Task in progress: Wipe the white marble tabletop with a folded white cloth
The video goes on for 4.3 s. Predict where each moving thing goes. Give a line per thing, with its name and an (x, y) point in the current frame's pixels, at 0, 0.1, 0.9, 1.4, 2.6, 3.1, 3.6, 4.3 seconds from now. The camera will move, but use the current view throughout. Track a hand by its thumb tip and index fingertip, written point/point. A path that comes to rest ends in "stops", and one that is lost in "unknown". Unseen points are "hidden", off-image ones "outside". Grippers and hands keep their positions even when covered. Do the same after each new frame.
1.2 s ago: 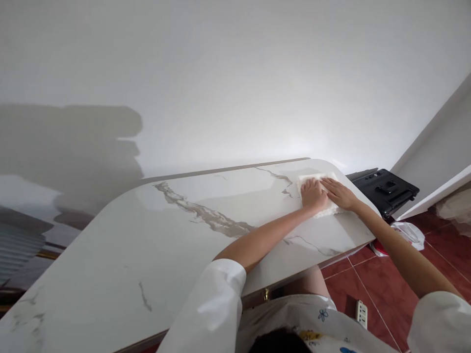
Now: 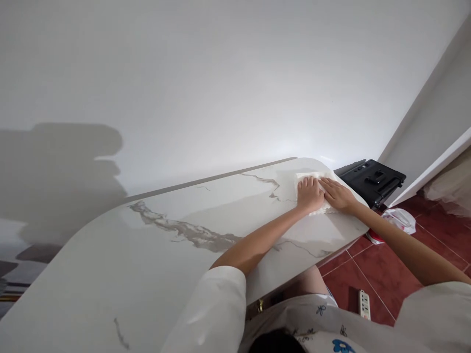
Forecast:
folded white cloth: (316, 192) (324, 204) (326, 176) (303, 168) (112, 227) outside (96, 327) (133, 219)
left hand: (320, 190)/(318, 180) (327, 199)/(325, 188) (329, 172)/(325, 166) (304, 164)/(301, 158) (99, 223)/(111, 209) outside/(24, 309) (88, 320)/(102, 285) (126, 215)/(134, 203)
right hand: (323, 192)/(318, 181) (332, 202)/(325, 189) (332, 174)/(326, 167) (306, 166)/(303, 160) (98, 230)/(110, 214) outside/(19, 317) (92, 334)/(97, 292) (128, 219)/(131, 205)

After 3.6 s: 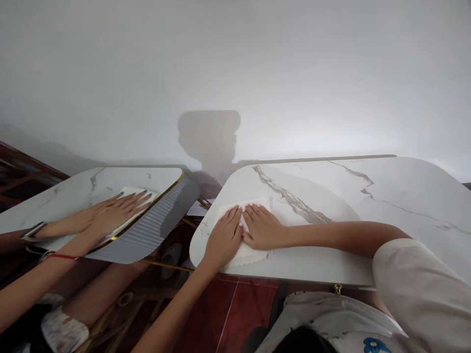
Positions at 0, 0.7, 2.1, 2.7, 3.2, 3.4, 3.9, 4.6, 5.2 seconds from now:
folded white cloth: (241, 230) (254, 175) (246, 249) (275, 199) (275, 169) (286, 167) (289, 190) (290, 249) (290, 186)
left hand: (239, 224)/(243, 208) (252, 170)/(255, 164) (244, 241)/(245, 222) (272, 195)/(271, 185) (273, 166)/(274, 161) (283, 163)/(286, 157) (285, 187)/(289, 177) (287, 244)/(285, 222) (288, 184)/(286, 174)
right hand: (242, 233)/(243, 211) (253, 174)/(254, 165) (245, 252)/(247, 224) (275, 194)/(272, 186) (277, 165)/(274, 161) (287, 162)/(285, 158) (288, 188)/(290, 176) (292, 247)/(286, 224) (292, 183)/(286, 173)

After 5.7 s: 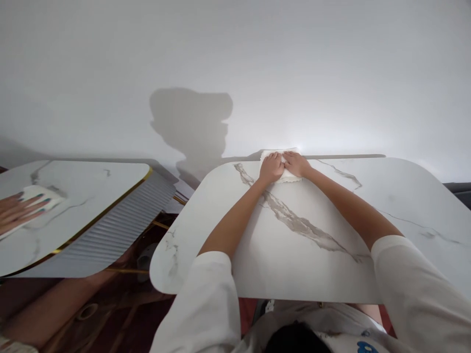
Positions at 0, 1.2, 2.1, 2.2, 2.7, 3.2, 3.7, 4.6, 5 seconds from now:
folded white cloth: (283, 166) (300, 273) (297, 172) (299, 167) (324, 180) (314, 247) (354, 254) (323, 164) (342, 173)
left hand: (281, 163)/(282, 156) (302, 266)/(294, 236) (297, 169)/(296, 158) (299, 165)/(299, 156) (323, 178)/(324, 166) (313, 240)/(313, 215) (356, 250)/(352, 222) (323, 162)/(324, 154) (342, 172)/(341, 161)
right hand: (285, 162)/(282, 155) (306, 267)/(293, 239) (301, 168)/(297, 159) (303, 164)/(299, 156) (328, 178)/(325, 166) (319, 241)/(314, 217) (361, 250)/(351, 224) (328, 162)/(323, 153) (346, 172)/(341, 160)

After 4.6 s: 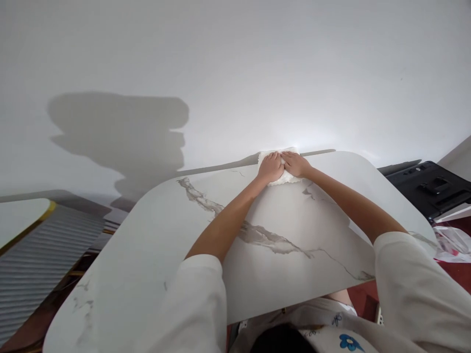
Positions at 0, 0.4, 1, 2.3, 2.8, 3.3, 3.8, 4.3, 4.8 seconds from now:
folded white cloth: (281, 166) (298, 173) (300, 247) (292, 171) (316, 174) (331, 241) (357, 221) (315, 176) (317, 163)
left hand: (280, 164)/(281, 155) (298, 172)/(296, 160) (302, 240)/(298, 215) (293, 166)/(292, 157) (317, 172)/(315, 162) (331, 236)/(327, 211) (360, 217)/(353, 198) (315, 172)/(316, 162) (320, 159)/(318, 151)
right hand: (284, 163)/(280, 155) (301, 171)/(297, 160) (305, 241)/(294, 216) (295, 166)/(291, 157) (318, 172)/(314, 161) (335, 235)/(325, 212) (361, 217)/(350, 197) (317, 173)/(312, 163) (320, 159)/(316, 151)

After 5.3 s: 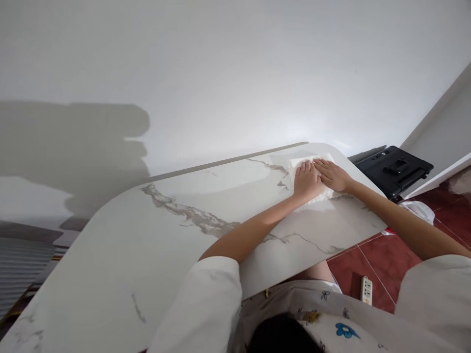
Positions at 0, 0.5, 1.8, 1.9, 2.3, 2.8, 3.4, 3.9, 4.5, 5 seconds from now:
folded white cloth: (314, 179) (340, 219) (272, 160) (256, 165) (163, 193) (92, 238) outside (111, 262) (131, 206) (157, 201)
left hand: (316, 175)/(312, 163) (343, 214)/(336, 195) (270, 157)/(272, 150) (252, 162)/(254, 154) (156, 187)/(165, 176) (78, 234)/(98, 215) (31, 351)/(55, 307) (100, 254)/(113, 233) (119, 201)/(133, 189) (149, 197)/(161, 184)
right hand: (317, 174)/(310, 163) (344, 213)/(332, 195) (273, 157)/(270, 149) (254, 163)/(252, 154) (159, 191)/(161, 182) (78, 240)/(93, 215) outside/(52, 310) (102, 261)/(107, 236) (122, 203)/(129, 191) (151, 201)/(159, 184)

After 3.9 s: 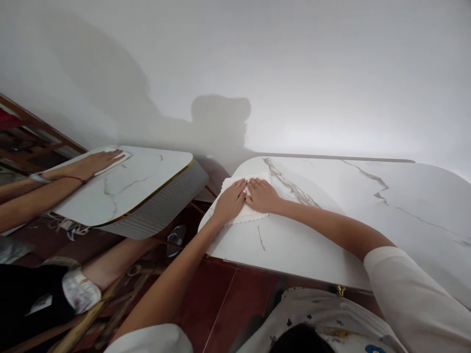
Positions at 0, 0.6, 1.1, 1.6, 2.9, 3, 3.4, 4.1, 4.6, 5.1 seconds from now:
folded white cloth: (246, 198) (256, 168) (270, 170) (248, 214) (273, 165) (276, 162) (285, 171) (259, 227) (291, 208) (284, 170)
left hand: (244, 191)/(249, 181) (253, 163)/(259, 157) (268, 166)/(274, 159) (246, 207)/(253, 193) (272, 161)/(275, 155) (275, 159)/(279, 153) (284, 165)/(289, 158) (258, 221)/(263, 203) (289, 201)/(291, 187) (284, 165)/(285, 158)
right hand: (245, 195)/(248, 182) (255, 165)/(257, 158) (270, 169)/(275, 159) (245, 212)/(254, 194) (274, 162)/(273, 155) (277, 160)/(277, 153) (285, 169)/(289, 159) (259, 227)/(261, 207) (293, 206)/(291, 190) (286, 167)/(285, 159)

